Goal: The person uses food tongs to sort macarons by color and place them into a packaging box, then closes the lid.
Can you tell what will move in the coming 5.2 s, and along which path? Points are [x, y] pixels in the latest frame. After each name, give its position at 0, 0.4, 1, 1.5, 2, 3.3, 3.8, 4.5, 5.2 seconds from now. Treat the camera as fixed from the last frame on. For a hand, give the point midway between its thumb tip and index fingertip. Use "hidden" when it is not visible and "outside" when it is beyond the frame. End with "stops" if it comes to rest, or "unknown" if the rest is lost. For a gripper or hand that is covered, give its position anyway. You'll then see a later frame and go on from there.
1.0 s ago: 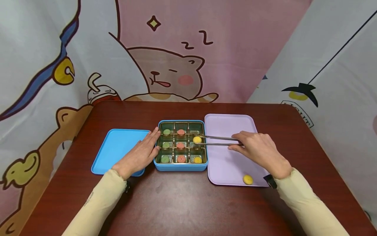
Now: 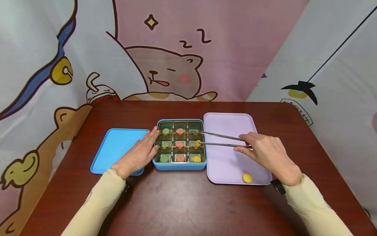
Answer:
yellow macaron: [247, 178] [247, 178] [247, 178] [247, 178] [247, 178] [245, 166] [236, 157] [221, 145] [206, 131]
metal food tongs: [232, 142] [239, 145] [268, 164] [282, 176] [283, 178] [279, 171] [269, 163] [254, 150] [238, 136]
right hand: [242, 146] [253, 150] [284, 172] [294, 181] [294, 182] [291, 176] [281, 168] [266, 156] [248, 141]

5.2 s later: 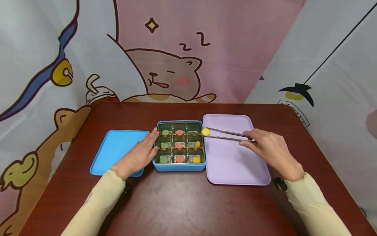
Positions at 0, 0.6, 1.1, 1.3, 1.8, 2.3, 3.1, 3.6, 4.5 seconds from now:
yellow macaron: [206, 132] [195, 126] [193, 130] stops
metal food tongs: [237, 137] [226, 130] [223, 130] [226, 130] [236, 132] [281, 143] [290, 163] stops
right hand: [247, 142] [233, 134] [230, 134] [233, 135] [248, 138] [291, 152] [297, 167] [293, 157] [219, 154]

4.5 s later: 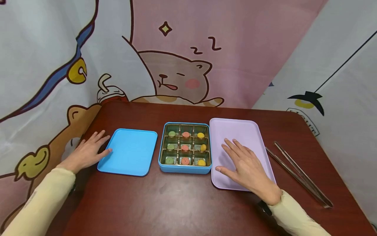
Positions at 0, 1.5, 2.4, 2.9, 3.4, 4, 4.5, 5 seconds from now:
blue square box lid: [128, 151] [119, 149] [127, 123] [152, 110] [181, 105] [186, 104] [193, 97] [192, 100]
left hand: [113, 144] [103, 132] [105, 107] [127, 96] [156, 94] [162, 96] [164, 101] [160, 106]
right hand: [225, 158] [213, 162] [213, 161] [212, 147] [212, 120] [216, 112] [228, 107] [230, 110]

